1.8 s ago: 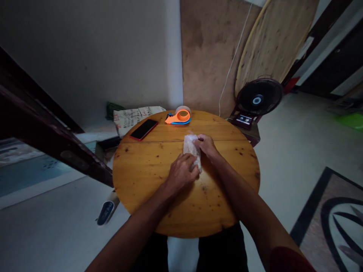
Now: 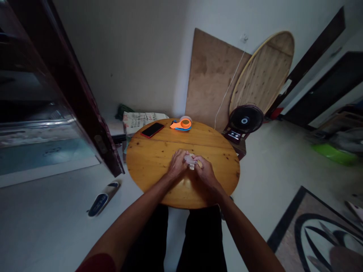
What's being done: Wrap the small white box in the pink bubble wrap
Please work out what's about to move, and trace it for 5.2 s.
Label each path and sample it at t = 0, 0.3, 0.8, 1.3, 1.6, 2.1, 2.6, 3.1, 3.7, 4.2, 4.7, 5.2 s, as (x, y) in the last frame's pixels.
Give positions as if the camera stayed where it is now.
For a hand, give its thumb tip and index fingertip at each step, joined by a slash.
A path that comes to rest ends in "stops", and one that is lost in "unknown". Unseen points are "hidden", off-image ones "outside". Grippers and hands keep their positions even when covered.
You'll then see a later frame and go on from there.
left hand: (186, 161)/(189, 156) (184, 166)/(188, 160) (187, 165)/(189, 159) (190, 156)/(191, 156) stops
right hand: (195, 163)/(192, 161) (194, 166)/(190, 163) (194, 164)/(190, 163) (193, 155)/(193, 157) (191, 159)/(191, 154) (192, 158)/(191, 154) (193, 158)/(192, 159) (192, 157)/(193, 160) (192, 157)/(190, 158) stops

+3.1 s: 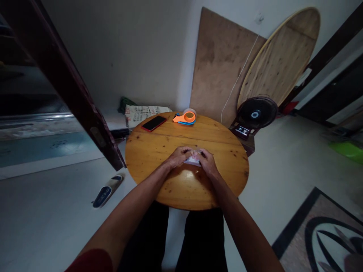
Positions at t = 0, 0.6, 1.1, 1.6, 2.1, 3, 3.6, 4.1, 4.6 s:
left hand: (195, 153)/(195, 155) (194, 153)/(195, 156) (195, 153)/(197, 151) (196, 153)/(197, 151) (194, 152)/(196, 156) (192, 148)/(194, 153) (187, 145)/(189, 146) (190, 148)/(189, 146) (191, 151)/(194, 150)
right hand: (196, 153)/(197, 156) (196, 153)/(193, 154) (199, 152)/(195, 151) (196, 149)/(195, 149) (197, 152)/(193, 152) stops

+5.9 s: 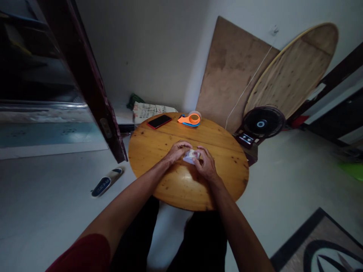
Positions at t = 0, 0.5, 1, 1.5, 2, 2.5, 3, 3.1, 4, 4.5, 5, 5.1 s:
small white box: (191, 156) (192, 156) (192, 156) (191, 156) (192, 157) (193, 157) (192, 157) (193, 157) (190, 163) (188, 163) stops
left hand: (189, 149)/(191, 149) (185, 146)/(187, 146) (186, 147)/(187, 147) (188, 150)/(190, 150) (191, 152)/(192, 151) (192, 152)/(193, 151) (192, 152)/(192, 151) (192, 152)/(192, 151) (195, 154)/(196, 147) (194, 155)/(195, 152) (191, 150)/(190, 151) (191, 149)/(191, 151)
right hand: (195, 159)/(194, 153) (206, 152)/(204, 148) (205, 151)/(202, 151) (196, 155)/(197, 152) (197, 155)/(197, 153) (202, 152)/(199, 153) (196, 156)/(196, 150) (197, 154)/(196, 151) (210, 148)/(207, 148) (205, 150)/(201, 149) (198, 154)/(196, 155) (200, 153)/(199, 157)

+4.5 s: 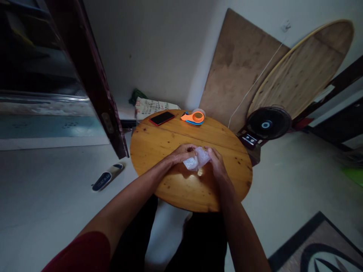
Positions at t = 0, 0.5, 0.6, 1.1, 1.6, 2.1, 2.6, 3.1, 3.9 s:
pink bubble wrap sheet: (197, 159) (196, 154) (196, 154) (203, 154) (203, 153) (200, 153) (198, 150) (199, 147) (198, 150)
small white box: (191, 162) (189, 160) (190, 160) (196, 161) (196, 161) (195, 159) (197, 155) stops
left hand: (198, 154)/(199, 152) (194, 149)/(194, 151) (195, 148)/(194, 150) (196, 154)/(195, 152) (199, 157)/(199, 152) (193, 148)/(192, 151) (186, 144)/(186, 144) (182, 142)/(184, 137) (188, 152)/(193, 150)
right hand: (210, 150)/(205, 149) (202, 154)/(200, 155) (204, 153)/(203, 157) (212, 149)/(212, 153) (210, 149)/(211, 159) (209, 151)/(208, 153) (213, 153)/(212, 153) (215, 155)/(212, 153) (213, 153)/(212, 154)

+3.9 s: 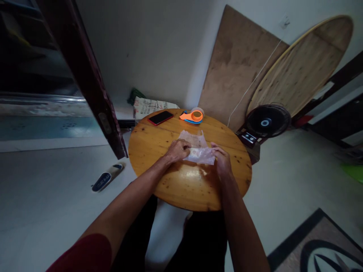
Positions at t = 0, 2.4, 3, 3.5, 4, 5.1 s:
pink bubble wrap sheet: (197, 149) (186, 153) (190, 156) stops
small white box: (194, 153) (221, 151) stops
left hand: (187, 151)/(191, 149) (196, 166)/(199, 156) (191, 155)/(191, 150) (187, 154)/(186, 149) (185, 149)/(183, 148) (189, 153)/(187, 145)
right hand: (212, 151)/(211, 153) (181, 149)/(180, 151) (201, 151)/(201, 147) (204, 153)/(203, 148) (206, 154)/(202, 149) (197, 152)/(199, 145)

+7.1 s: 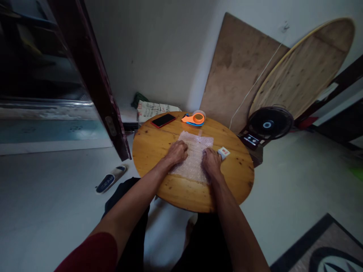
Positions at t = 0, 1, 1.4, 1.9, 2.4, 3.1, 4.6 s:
small white box: (223, 153) (223, 153) (223, 153) (223, 153) (223, 153) (221, 153) (196, 157)
left hand: (185, 153)/(187, 151) (188, 158)/(191, 157) (188, 157)/(190, 155) (186, 157)/(189, 156) (187, 155)/(190, 154) (187, 155)/(189, 154) (189, 154)/(196, 153)
right hand: (207, 155)/(204, 152) (203, 154)/(200, 151) (206, 155)/(202, 152) (207, 155)/(202, 153) (210, 153)/(206, 148) (219, 153)/(222, 147) (198, 156)/(196, 149)

